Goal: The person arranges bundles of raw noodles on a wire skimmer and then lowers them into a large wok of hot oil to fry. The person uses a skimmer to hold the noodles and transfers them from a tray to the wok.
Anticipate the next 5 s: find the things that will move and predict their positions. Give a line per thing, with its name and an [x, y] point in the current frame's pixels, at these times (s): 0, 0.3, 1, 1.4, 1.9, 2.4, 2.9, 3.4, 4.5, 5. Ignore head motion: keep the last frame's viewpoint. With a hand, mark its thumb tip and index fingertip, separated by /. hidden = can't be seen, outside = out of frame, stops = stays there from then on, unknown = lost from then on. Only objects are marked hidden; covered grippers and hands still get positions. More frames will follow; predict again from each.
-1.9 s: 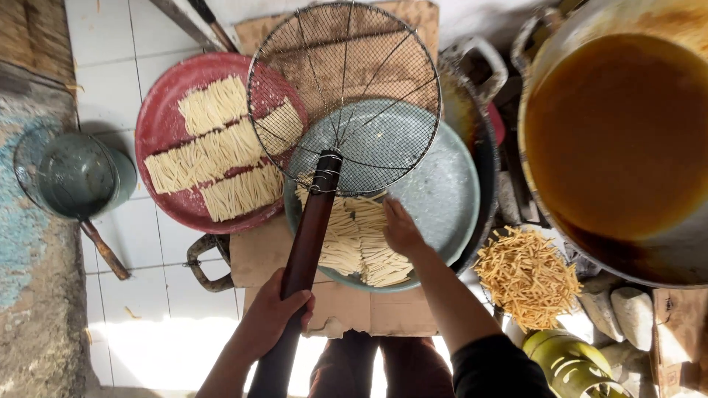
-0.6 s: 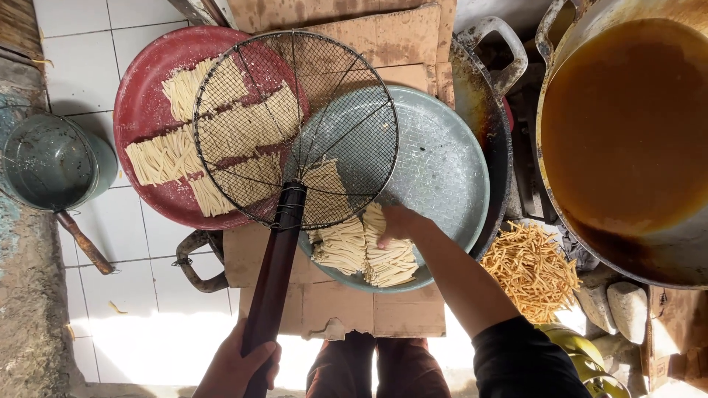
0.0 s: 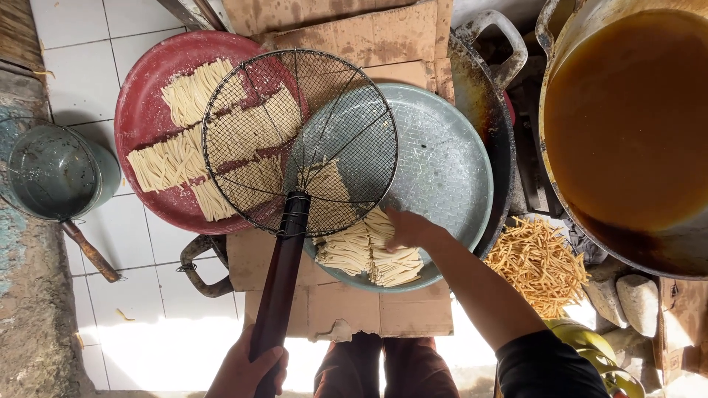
wire skimmer with dark wooden handle: [298, 196] [300, 194] [320, 190] [344, 187] [344, 185] [362, 196] [354, 191] [352, 190] [352, 153] [351, 161]
bundle of raw noodles: [381, 228] [383, 221] [416, 209] [434, 219] [460, 234] [422, 160] [362, 122] [363, 130] [337, 75] [334, 86]
left hand: [280, 351]/[279, 341] [283, 345]/[280, 338] [304, 333]/[300, 328] [330, 318]/[324, 321] [338, 310]/[333, 313] [366, 325]/[360, 317] [354, 322]/[352, 315] [350, 317]/[352, 317] [344, 293]/[338, 299] [341, 300]/[337, 308]
right hand: [390, 253]/[386, 206] [389, 243]/[389, 209] [417, 219]/[418, 208] [433, 225]/[433, 217] [458, 244]/[456, 235] [411, 163]/[408, 159] [348, 118]/[346, 117] [372, 133]/[392, 115] [400, 214]/[404, 223] [394, 207]/[395, 204]

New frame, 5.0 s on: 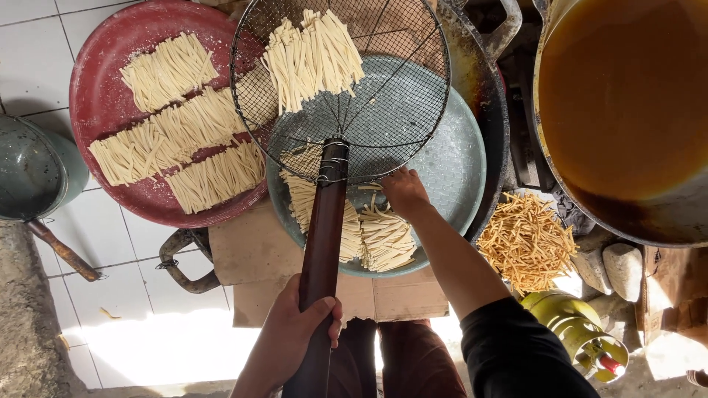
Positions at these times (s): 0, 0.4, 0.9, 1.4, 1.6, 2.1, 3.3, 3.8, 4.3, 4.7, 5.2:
wire skimmer with dark wooden handle: [336, 145] [339, 142] [347, 144] [349, 149] [349, 150] [348, 152] [356, 155] [361, 154] [368, 179] [370, 189] [367, 185]
bundle of raw noodles: [313, 60] [317, 58] [325, 61] [327, 67] [328, 68] [327, 70] [335, 76] [342, 75] [350, 96] [348, 115] [349, 112]
bundle of raw noodles: [385, 230] [385, 230] [385, 230] [384, 233] [382, 233] [381, 238] [408, 221] [444, 239] [448, 181] [404, 90] [403, 99]
left hand: [334, 298]/[329, 306] [337, 297]/[330, 303] [342, 301]/[335, 305] [343, 303]/[338, 308] [343, 304]/[339, 307] [343, 303]/[340, 302] [350, 299]/[347, 295] [357, 299]/[350, 303] [371, 331]/[366, 328] [370, 343]/[370, 337] [366, 334]/[369, 321]
right hand: [384, 191]/[385, 187] [385, 185]/[389, 193] [386, 189]/[389, 195] [374, 249]/[377, 215] [394, 261]/[378, 215] [394, 263]/[379, 224] [411, 235]/[400, 215] [452, 252]/[427, 244] [445, 189]/[436, 185] [390, 105]/[439, 87] [396, 102]/[442, 90]

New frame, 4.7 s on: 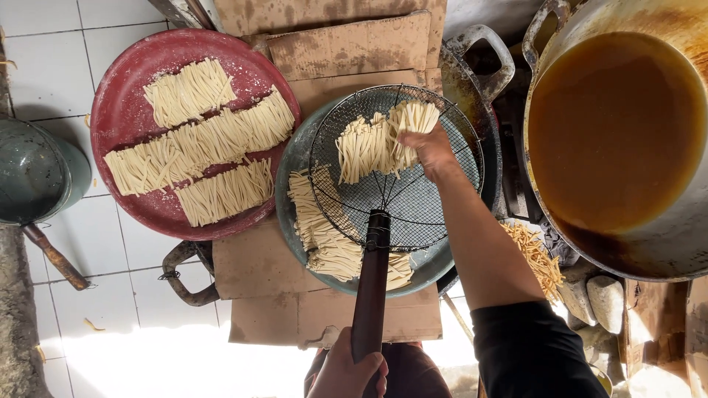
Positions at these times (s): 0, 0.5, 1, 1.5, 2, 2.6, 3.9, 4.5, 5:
wire skimmer with dark wooden handle: [379, 214] [377, 211] [380, 207] [373, 201] [355, 176] [351, 195] stops
bundle of raw noodles: [364, 148] [365, 146] [367, 139] [359, 131] [329, 103] [323, 127] [328, 127] [324, 126] [331, 129]
bundle of raw noodles: [413, 128] [409, 135] [412, 132] [413, 124] [389, 92] [381, 115] [388, 116] [385, 114] [390, 118]
small bundle of raw noodles: [398, 271] [398, 271] [398, 271] [398, 271] [398, 271] [398, 271] [388, 283] stops
left hand: [376, 358]/[375, 353] [372, 350]/[375, 338] [378, 348]/[375, 347] [367, 340]/[363, 336] [352, 322]/[348, 324] [345, 335]/[344, 337] [350, 338]/[342, 344] [348, 337]/[339, 343] [350, 337]/[345, 340]
right hand: [399, 139]/[442, 126] [402, 136]/[444, 128] [425, 134]/[442, 126] [477, 192]/[472, 188] [385, 233]/[387, 237] [421, 250]/[417, 235] [393, 304]/[383, 258] [391, 299]/[385, 268] [391, 301]/[382, 265]

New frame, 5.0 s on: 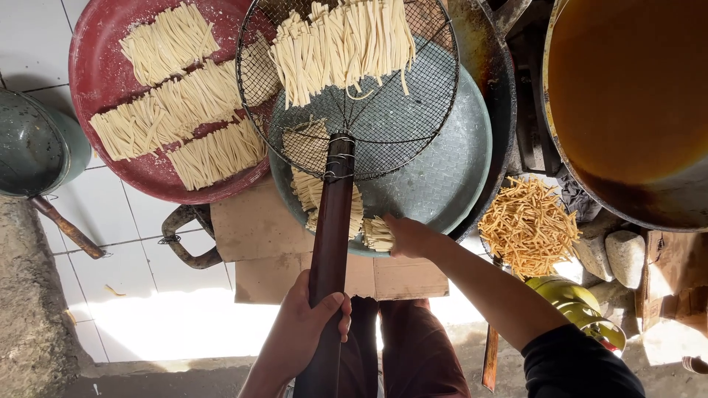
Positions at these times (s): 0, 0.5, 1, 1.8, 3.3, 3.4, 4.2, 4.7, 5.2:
wire skimmer with dark wooden handle: [342, 139] [339, 137] [345, 136] [368, 167] [368, 162] [369, 162] [369, 163] [369, 164] [353, 143]
bundle of raw noodles: [309, 57] [305, 53] [312, 54] [340, 81] [347, 70] [348, 70] [350, 70] [348, 72] [326, 47]
bundle of raw noodles: [378, 40] [372, 35] [377, 38] [406, 70] [410, 64] [412, 64] [414, 65] [412, 65] [393, 35]
small bundle of raw noodles: [378, 234] [377, 232] [407, 225] [341, 107] [358, 116] [359, 116] [347, 117] [363, 116] [329, 86]
left hand: [341, 290]/[336, 293] [341, 284]/[338, 286] [347, 277]/[343, 277] [371, 309]/[370, 305] [368, 304]/[367, 303] [369, 304]/[366, 304] [367, 310]/[367, 302] [368, 307]/[365, 307] [354, 290]/[347, 283]
right hand: [392, 258]/[383, 221] [392, 256]/[385, 222] [405, 243]/[391, 232] [352, 136]/[362, 110] [386, 132]/[406, 106] [390, 136]/[407, 107] [367, 140]/[371, 134] [423, 121]/[428, 122] [406, 194]/[413, 184]

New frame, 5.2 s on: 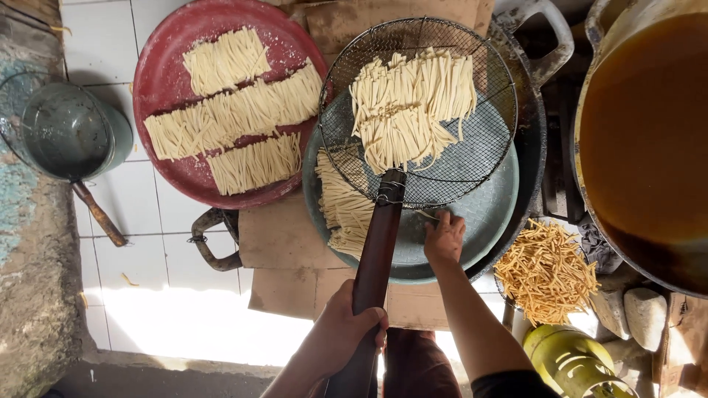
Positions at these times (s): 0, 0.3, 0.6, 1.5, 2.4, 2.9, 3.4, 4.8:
wire skimmer with dark wooden handle: [394, 176] [389, 184] [392, 198] [439, 213] [691, 365] outside outside [433, 241]
bundle of raw noodles: [382, 88] [378, 99] [386, 122] [446, 133] outside outside outside [487, 153]
bundle of raw noodles: [445, 85] [437, 98] [438, 123] [502, 144] outside outside outside [537, 190]
small bundle of raw noodles: [402, 138] [398, 148] [401, 165] [453, 181] outside outside outside [462, 214]
single raw noodle strand: [427, 214] [439, 207] [463, 194] [459, 220] hidden hidden hidden hidden
left hand: [380, 314]/[374, 307] [374, 315]/[370, 312] [378, 320]/[374, 317] [409, 343]/[406, 334] outside outside outside [342, 340]/[335, 336]
right hand: [429, 224]/[436, 215] [437, 261]/[438, 269] [459, 218]/[457, 223] [491, 203]/[489, 206] outside outside outside [388, 367]/[407, 344]

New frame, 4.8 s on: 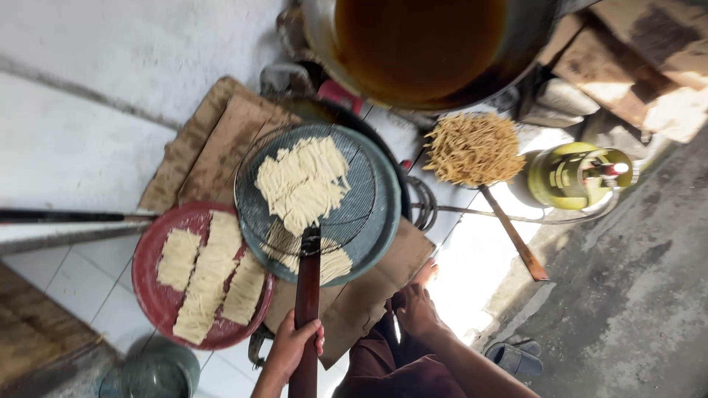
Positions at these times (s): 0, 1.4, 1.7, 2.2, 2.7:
wire skimmer with dark wooden handle: [311, 231] [262, 230] [291, 230] [280, 223] [272, 224]
round blue-grey tray: [319, 205] [319, 205] [319, 205] [318, 199] [354, 193]
bundle of raw noodles: [280, 175] [216, 190] [241, 196] [221, 198] [217, 191]
bundle of raw noodles: [323, 159] [248, 163] [270, 168] [247, 161] [246, 159]
small bundle of raw noodles: [308, 206] [250, 208] [278, 209] [259, 206] [257, 203]
left hand: [318, 321]/[314, 322] [294, 308]/[291, 308] [334, 297]/[330, 300] [336, 290]/[333, 296] [313, 300]/[310, 304]
right hand: [402, 310]/[403, 286] [355, 242]/[349, 223] [401, 239]/[395, 223] [388, 199]/[398, 199] [413, 235]/[416, 230]

